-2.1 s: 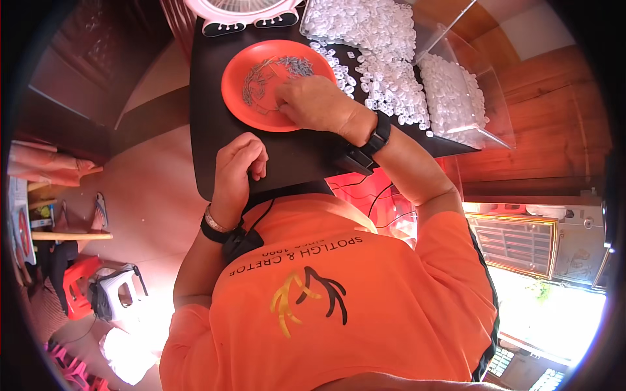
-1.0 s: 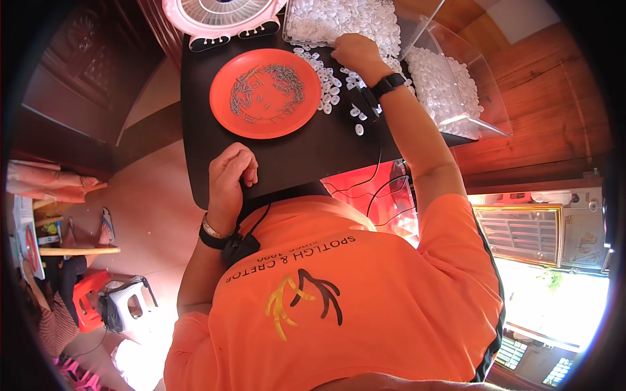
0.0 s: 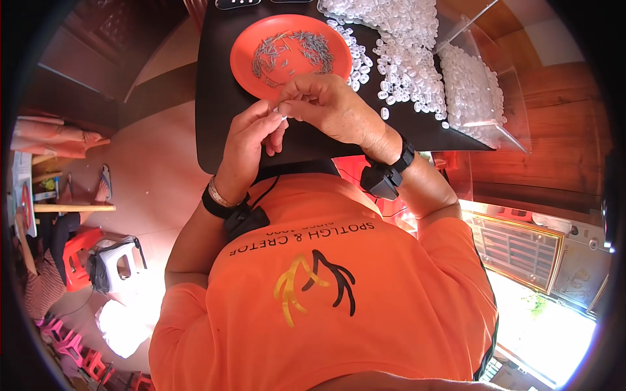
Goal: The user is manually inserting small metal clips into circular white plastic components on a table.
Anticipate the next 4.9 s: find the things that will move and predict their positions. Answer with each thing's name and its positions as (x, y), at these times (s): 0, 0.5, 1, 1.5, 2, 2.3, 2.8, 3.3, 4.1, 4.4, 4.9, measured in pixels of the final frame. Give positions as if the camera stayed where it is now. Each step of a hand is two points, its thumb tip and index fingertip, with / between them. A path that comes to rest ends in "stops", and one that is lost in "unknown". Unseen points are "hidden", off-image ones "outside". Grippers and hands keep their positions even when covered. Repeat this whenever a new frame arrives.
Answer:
thin metal pin: hidden hidden hidden hidden hidden hidden hidden (278, 107) (283, 106) (285, 106) (286, 116)
left hand: (273, 111)/(282, 125) (268, 108)/(276, 124) (273, 116)/(275, 123) (275, 117)/(276, 127) (277, 121)/(277, 130) (278, 122)/(278, 131) (264, 109)/(270, 119) (275, 113)/(275, 123) (278, 115)/(278, 124) (276, 111)/(278, 123) (275, 118)/(279, 129)
right hand: (286, 108)/(284, 108) (285, 115)/(286, 112) (292, 124)/(282, 113) (307, 56)/(302, 53) (294, 43)/(289, 39) (294, 45)/(293, 40) (293, 66)/(302, 67) (285, 102)/(286, 106) (289, 100)/(297, 105) (299, 104)/(299, 102) (295, 117)/(298, 110)

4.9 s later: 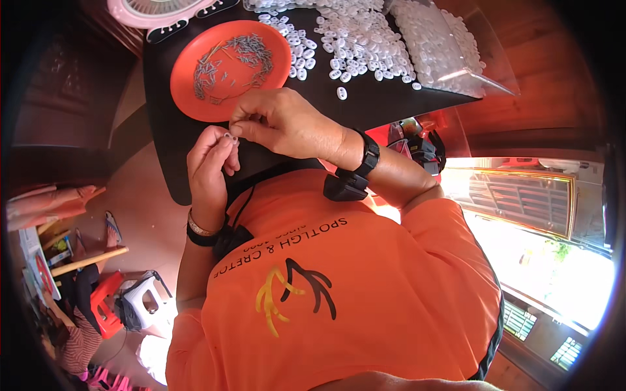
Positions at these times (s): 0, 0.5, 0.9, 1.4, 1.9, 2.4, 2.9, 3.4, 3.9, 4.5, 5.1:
white oval plastic cap: (341, 93) (340, 92) (306, 95) (246, 121) (243, 124) (241, 125) (239, 131) (239, 127) (235, 134) (235, 138) (234, 139)
left hand: (225, 137)/(234, 145) (231, 136)/(234, 145) (231, 137)/(235, 144) (232, 135)/(236, 146) (233, 136)/(236, 147) (235, 137)/(238, 147) (236, 139)/(239, 147) (228, 130)/(240, 137) (221, 130)/(238, 133) (217, 136)/(233, 144) (221, 139)/(233, 151)
right hand: (242, 130)/(243, 122) (343, 94)/(351, 91) (313, 95)/(312, 89) (254, 113)/(247, 110) (252, 120)/(245, 116) (250, 123)/(245, 119) (250, 129)/(243, 124) (244, 144)/(238, 124) (236, 148)/(231, 123) (237, 149)/(230, 129) (236, 154)/(232, 133)

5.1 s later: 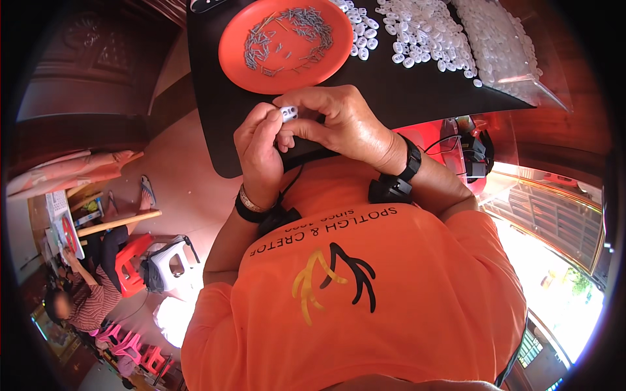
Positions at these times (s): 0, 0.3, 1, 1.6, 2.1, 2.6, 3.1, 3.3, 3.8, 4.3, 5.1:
left hand: (274, 112)/(286, 126) (273, 114)/(283, 128) (271, 114)/(284, 126) (268, 114)/(281, 123) (276, 111)/(286, 119) (267, 110)/(280, 114) (269, 110)/(282, 112) (274, 112)/(285, 115) (279, 114)/(286, 126) (282, 120)/(287, 132) (288, 117)/(287, 139)
right hand: (290, 129)/(287, 107) (291, 133)/(282, 106) (290, 132)/(289, 113) (288, 129)/(293, 117) (297, 128)/(301, 129) (297, 130)/(300, 131) (298, 129)/(303, 130) (298, 130)/(301, 129) (297, 129)/(300, 123) (296, 141)/(290, 118) (297, 138)/(296, 122)

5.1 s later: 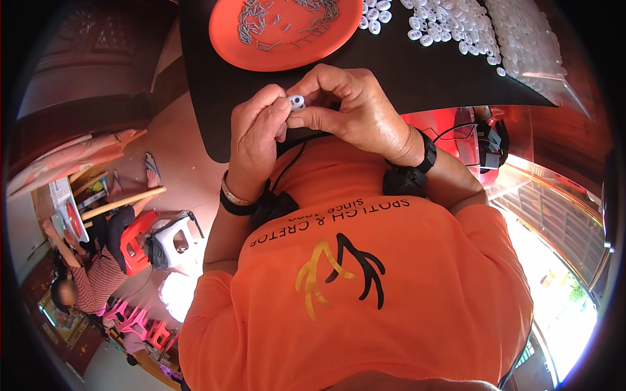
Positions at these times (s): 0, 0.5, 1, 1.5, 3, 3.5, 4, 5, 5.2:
white oval plastic cap: (296, 102) (297, 104) (294, 101) (358, 26) hidden hidden hidden hidden hidden
left hand: (284, 97)/(284, 122) (285, 99)/(283, 123) (281, 98)/(285, 121) (276, 103)/(282, 122) (276, 83)/(305, 97) (271, 91)/(287, 100) (276, 96)/(281, 104) (290, 94)/(295, 104) unknown
right hand: (295, 121)/(294, 103) (294, 121)/(300, 105) (294, 118)/(292, 101) (353, 44)/(361, 19) (303, 93)/(302, 89) (297, 103)/(287, 97) (290, 14)/(279, 6) outside outside

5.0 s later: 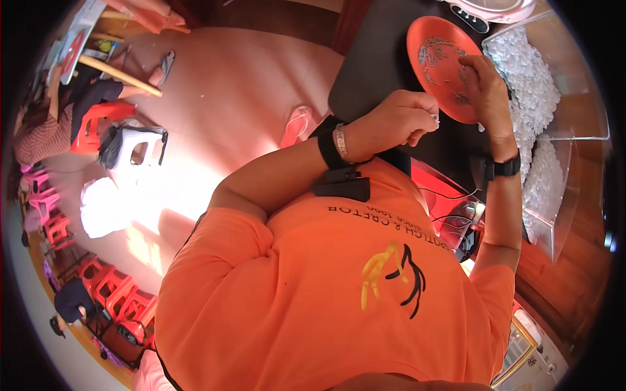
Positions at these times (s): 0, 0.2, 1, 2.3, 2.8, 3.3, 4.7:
small white plastic insert: (435, 119) (439, 110) (453, 73) (530, 45) (529, 46) (527, 44) (487, 51)
thin metal pin: hidden hidden (468, 49) (535, 42) (529, 39) hidden (492, 50)
right hand: (467, 67)/(464, 59) (461, 68)/(462, 66) (475, 54)/(468, 75) (542, 46)/(531, 50) (537, 45)/(527, 48) (536, 45)/(525, 48) (481, 79)/(483, 79)

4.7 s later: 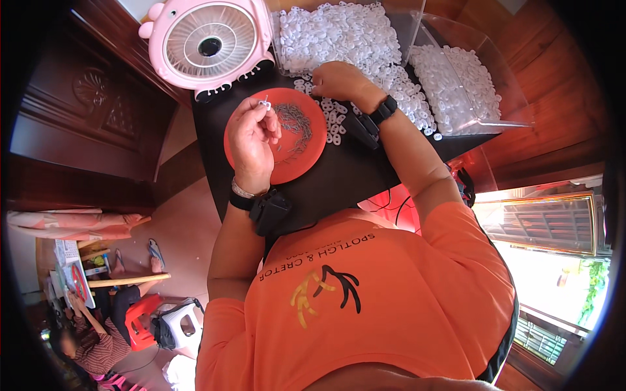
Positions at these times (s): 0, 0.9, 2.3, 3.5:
right hand: (318, 91)/(322, 85) (276, 93)/(267, 91) (280, 94)/(275, 91) (275, 119)/(267, 99)

